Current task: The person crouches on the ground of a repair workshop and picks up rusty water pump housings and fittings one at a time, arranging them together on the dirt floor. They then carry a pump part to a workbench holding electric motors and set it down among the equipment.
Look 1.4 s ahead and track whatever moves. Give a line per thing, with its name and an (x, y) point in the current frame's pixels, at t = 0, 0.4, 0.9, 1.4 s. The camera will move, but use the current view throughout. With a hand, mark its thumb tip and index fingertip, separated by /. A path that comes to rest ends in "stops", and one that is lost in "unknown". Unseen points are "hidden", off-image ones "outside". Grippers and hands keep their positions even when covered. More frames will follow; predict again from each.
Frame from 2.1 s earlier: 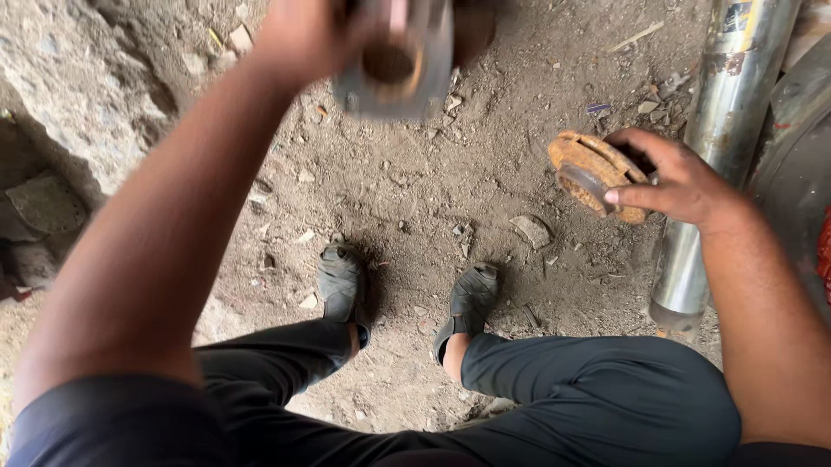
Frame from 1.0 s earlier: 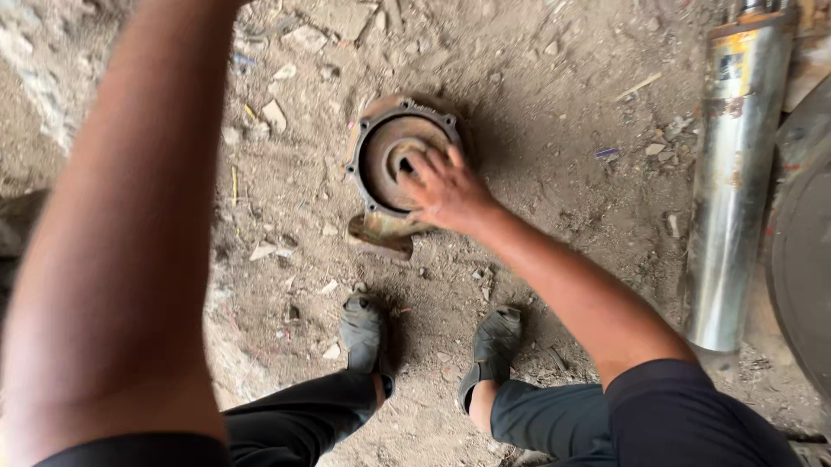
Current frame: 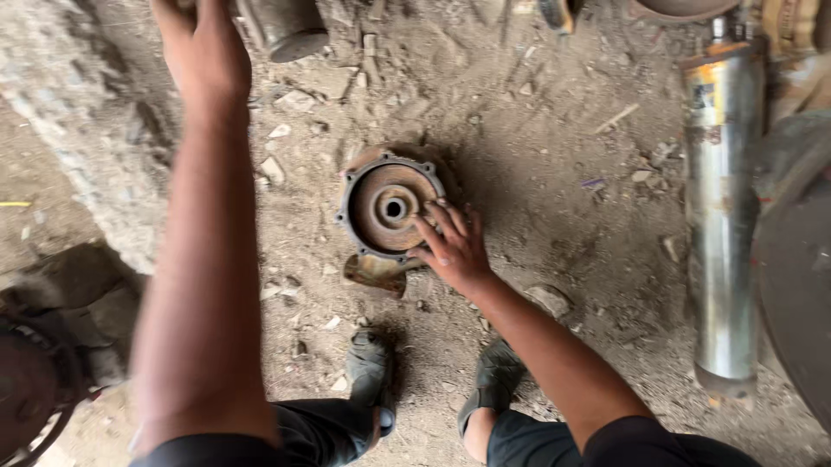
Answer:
left hand: outside (220, 51)/(226, 24) (335, 99)/(293, 43) (348, 116)/(286, 59)

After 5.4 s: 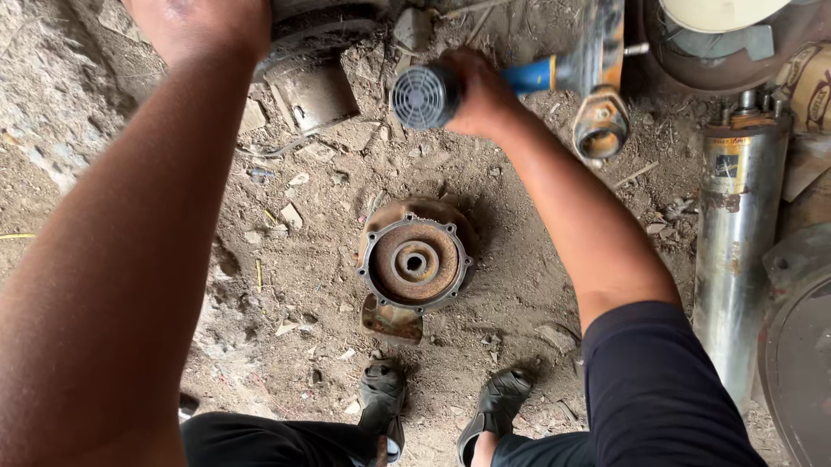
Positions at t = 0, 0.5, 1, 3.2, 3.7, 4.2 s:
pump housing with blue pipe: (591, 71) (572, 126) (554, 135) (551, 164) stops
right hand: (418, 114)/(428, 77) (423, 185)/(426, 159) (422, 153)/(420, 124) outside (515, 254)/(521, 237) (501, 66)/(519, 31)

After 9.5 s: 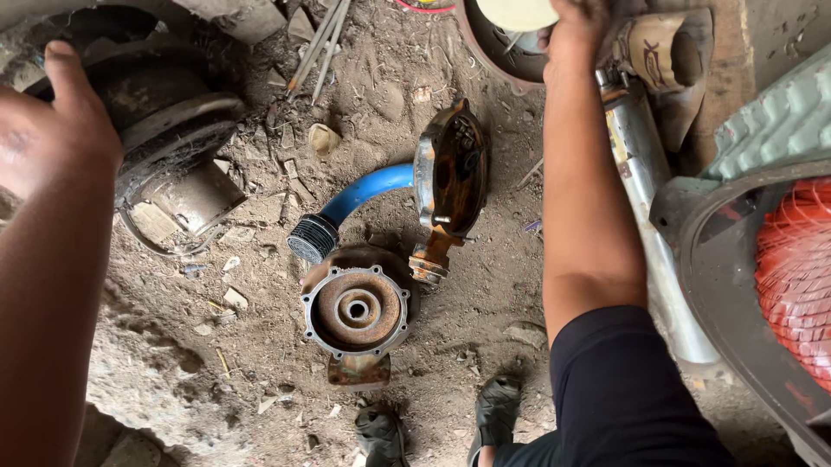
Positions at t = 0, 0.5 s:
cream plastic impeller disc: (519, 12) (512, 167)
right hand: outside (536, 194)/(531, 188)

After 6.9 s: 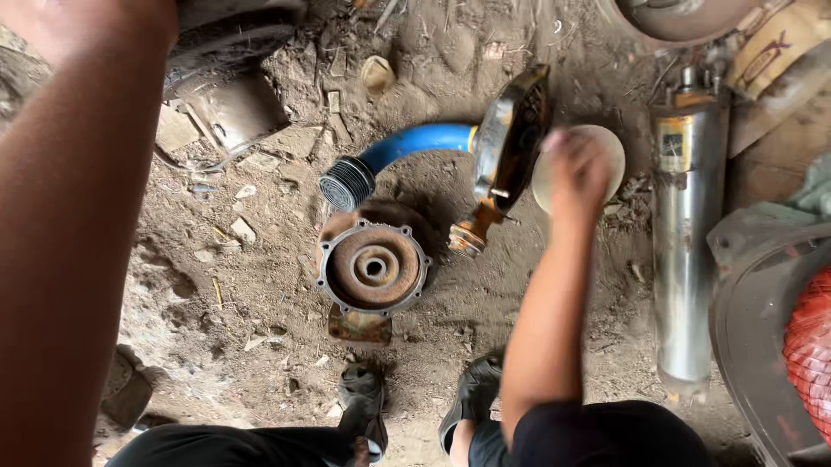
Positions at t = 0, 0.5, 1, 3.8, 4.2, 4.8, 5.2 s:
pump housing with blue pipe: (504, 140) (502, 135) (508, 56) outside (498, 13) stops
right hand: (551, 137)/(561, 140) (456, 177)/(480, 174) (483, 105)/(493, 90) (479, 36)/(517, 4) (475, 17)/outside unknown

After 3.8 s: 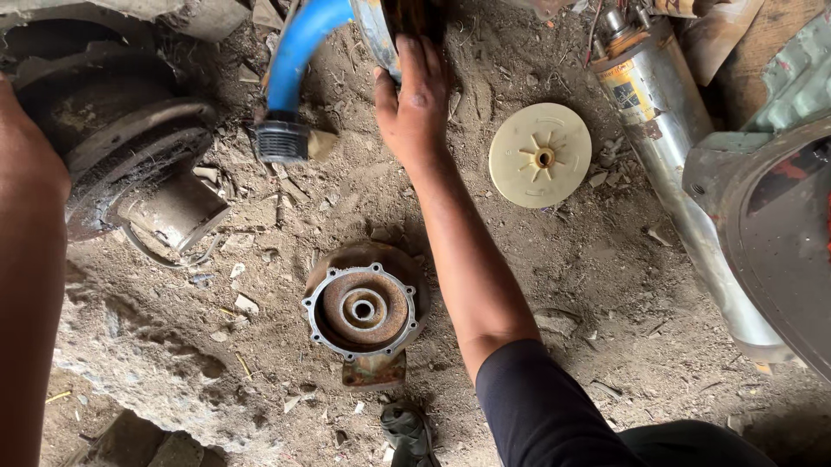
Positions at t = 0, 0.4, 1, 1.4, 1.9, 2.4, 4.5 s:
pump housing with blue pipe: (383, 23) (388, 38) (392, 36) (394, 35) (375, 60) (368, 61) (399, 115)
right hand: (380, 65)/(400, 25) (362, 53)/(364, 22) unknown

